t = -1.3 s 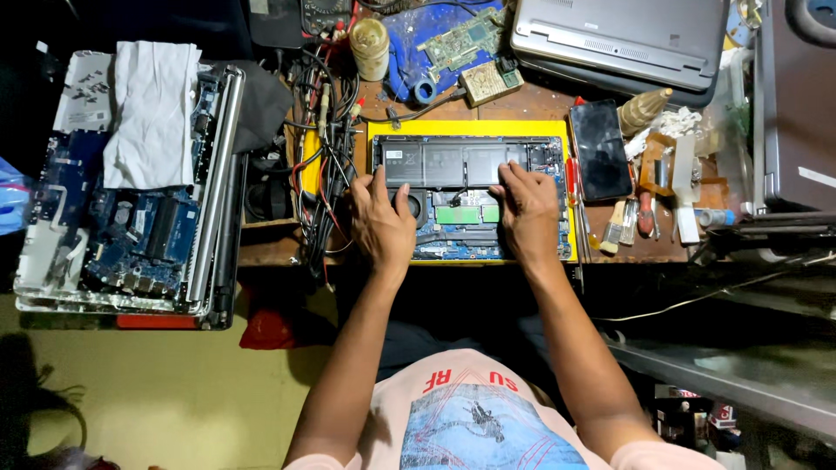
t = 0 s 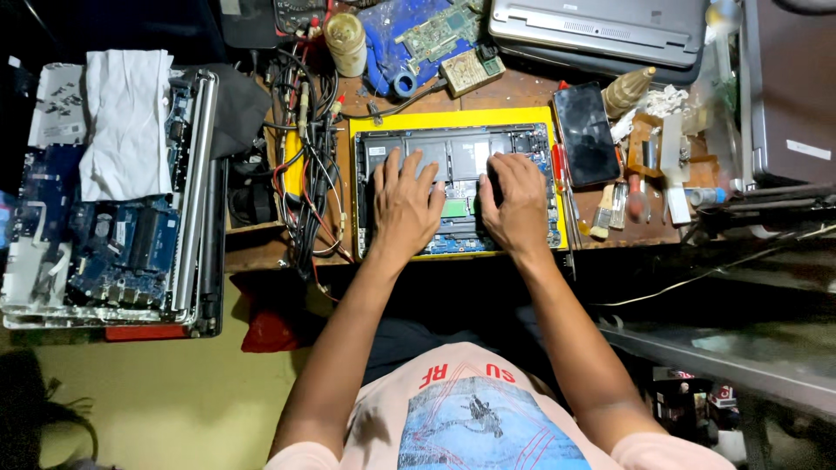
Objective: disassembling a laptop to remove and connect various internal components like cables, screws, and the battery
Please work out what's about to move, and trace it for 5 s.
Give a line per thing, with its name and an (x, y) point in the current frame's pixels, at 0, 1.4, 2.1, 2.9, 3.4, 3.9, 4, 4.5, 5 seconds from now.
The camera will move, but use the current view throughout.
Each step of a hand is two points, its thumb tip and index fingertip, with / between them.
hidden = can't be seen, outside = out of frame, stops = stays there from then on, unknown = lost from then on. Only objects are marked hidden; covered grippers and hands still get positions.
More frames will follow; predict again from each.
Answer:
red-handled screwdriver: (563, 192) (563, 192) (563, 192) (563, 192) (565, 194) (667, 136) (655, 176) (570, 151) (560, 148)
left hand: (441, 185)/(435, 168) (459, 193)/(445, 161) (457, 190)/(444, 157) (456, 196)/(455, 164) (464, 196)/(460, 174) (487, 199)/(483, 175) stops
right hand: (484, 174)/(490, 160) (486, 177)/(489, 165) (482, 173)/(486, 164) (576, 213)/(583, 217) (567, 248)/(579, 242) (619, 201)/(622, 187) (629, 185)/(638, 166) (633, 120)/(589, 140) (606, 113)/(573, 135)

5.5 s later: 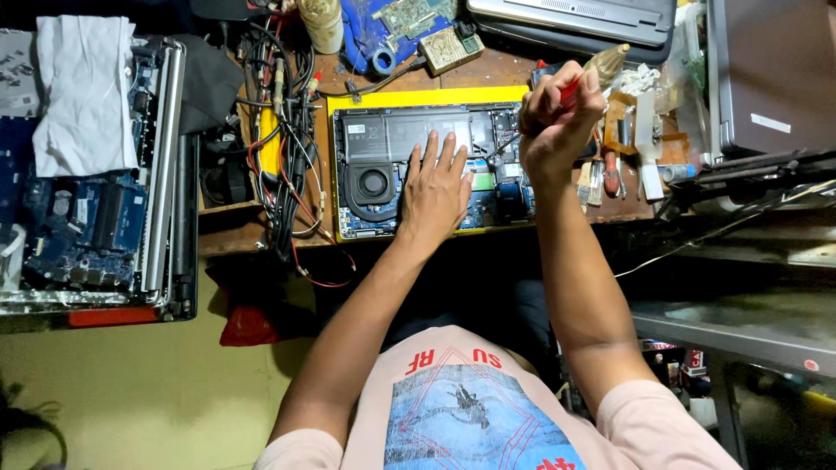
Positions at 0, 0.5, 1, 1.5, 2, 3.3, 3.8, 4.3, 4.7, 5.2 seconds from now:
red-handled screwdriver: (543, 117) (538, 114) (534, 113) (539, 107) (534, 107) (516, 106) (520, 106) (459, 114) (437, 119) (416, 123)
left hand: (471, 176)/(465, 147) (471, 176)/(465, 147) (515, 164)/(491, 118) (519, 128)/(523, 138) (505, 125)/(525, 126) (504, 119)/(517, 141) (413, 138)/(433, 107) (388, 164)/(399, 157) (388, 165)/(400, 163) (419, 152)/(407, 141)
right hand: (589, 80)/(554, 104) (585, 77)/(552, 93) (522, 71)/(552, 99) (526, 81)/(539, 74) (527, 87)/(539, 83) (502, 104)/(518, 94) (502, 112)/(514, 116) (430, 130)/(435, 127) (419, 139)/(420, 134) (397, 142)/(413, 147)

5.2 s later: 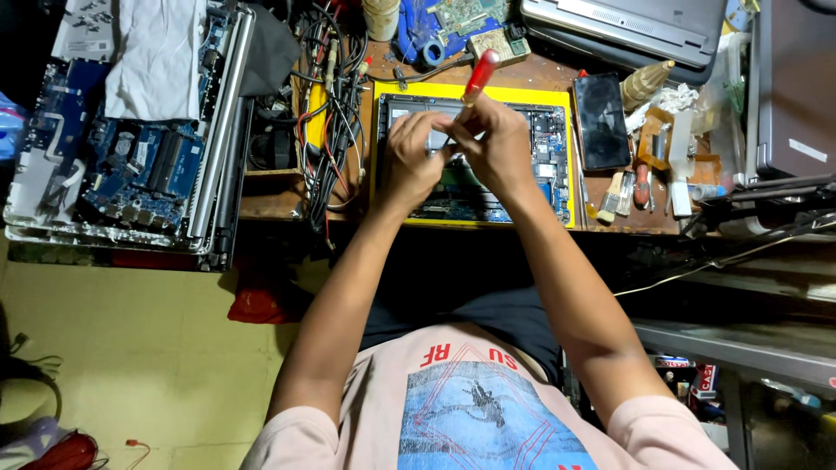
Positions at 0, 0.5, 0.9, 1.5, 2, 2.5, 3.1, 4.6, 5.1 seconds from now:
red-handled screwdriver: (465, 107) (464, 91) (460, 93) (463, 93) (461, 91) (461, 103) (424, 99) (387, 80) (380, 74)
left hand: (460, 139)/(451, 127) (437, 133)/(469, 116) (453, 113)/(461, 116) (445, 124)/(461, 133) (457, 110)/(461, 114) (386, 140)/(393, 112) (375, 153)/(391, 129) (374, 96)/(388, 100) (378, 94)/(388, 112)
right hand: (444, 124)/(459, 130) (454, 76)/(474, 68) (447, 83)/(455, 28) (453, 84)/(453, 60) (450, 85)/(461, 77) (454, 93)/(467, 81) (412, 107)/(415, 100) (378, 96)/(378, 77) (337, 61)/(392, 53)

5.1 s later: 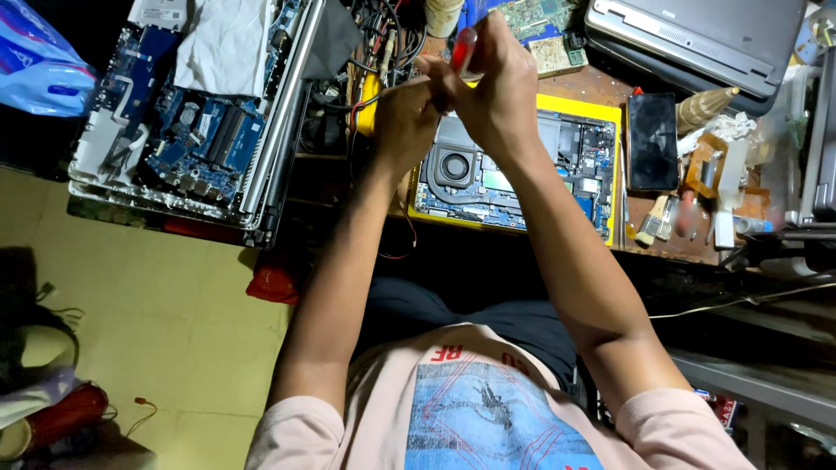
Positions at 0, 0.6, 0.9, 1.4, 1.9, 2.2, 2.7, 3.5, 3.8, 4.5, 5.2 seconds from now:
red-handled screwdriver: (453, 76) (448, 85) (446, 71) (568, 106) (664, 168) (647, 167) (656, 173) (657, 189) (652, 182) (661, 168) (661, 168)
left hand: (439, 93)/(447, 112) (432, 115)/(462, 99) (439, 103)/(432, 122) (443, 171)/(412, 130) (420, 176)/(415, 138) (527, 234)/(488, 182) (533, 252)/(507, 191) (532, 197)/(513, 150) (527, 200)/(506, 157) (499, 169)/(477, 135) (449, 159)/(446, 131)
right hand: (414, 59)/(470, 56) (441, 104)/(452, 62) (434, 68)/(448, 59) (527, 115)/(526, 115) (652, 184)/(629, 172) (629, 186)/(612, 179) (630, 192)/(614, 183) (637, 217)/(642, 194) (632, 219)/(634, 198) (616, 186)/(615, 165) (599, 192)/(607, 166)

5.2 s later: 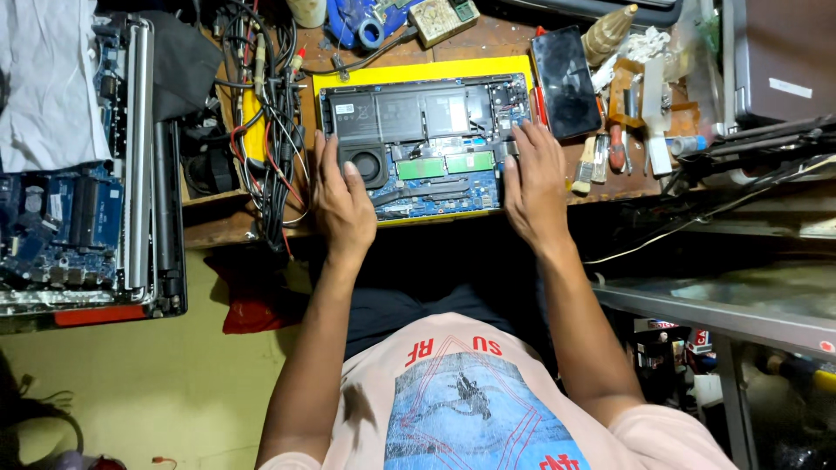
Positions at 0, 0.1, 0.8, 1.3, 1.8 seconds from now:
left hand: (343, 165)/(332, 135) (338, 167)/(330, 137) (325, 168)/(330, 145) stops
right hand: (511, 158)/(512, 128) (507, 179)/(512, 151) (504, 231)/(521, 201) (509, 227)/(525, 201) (502, 226)/(511, 202)

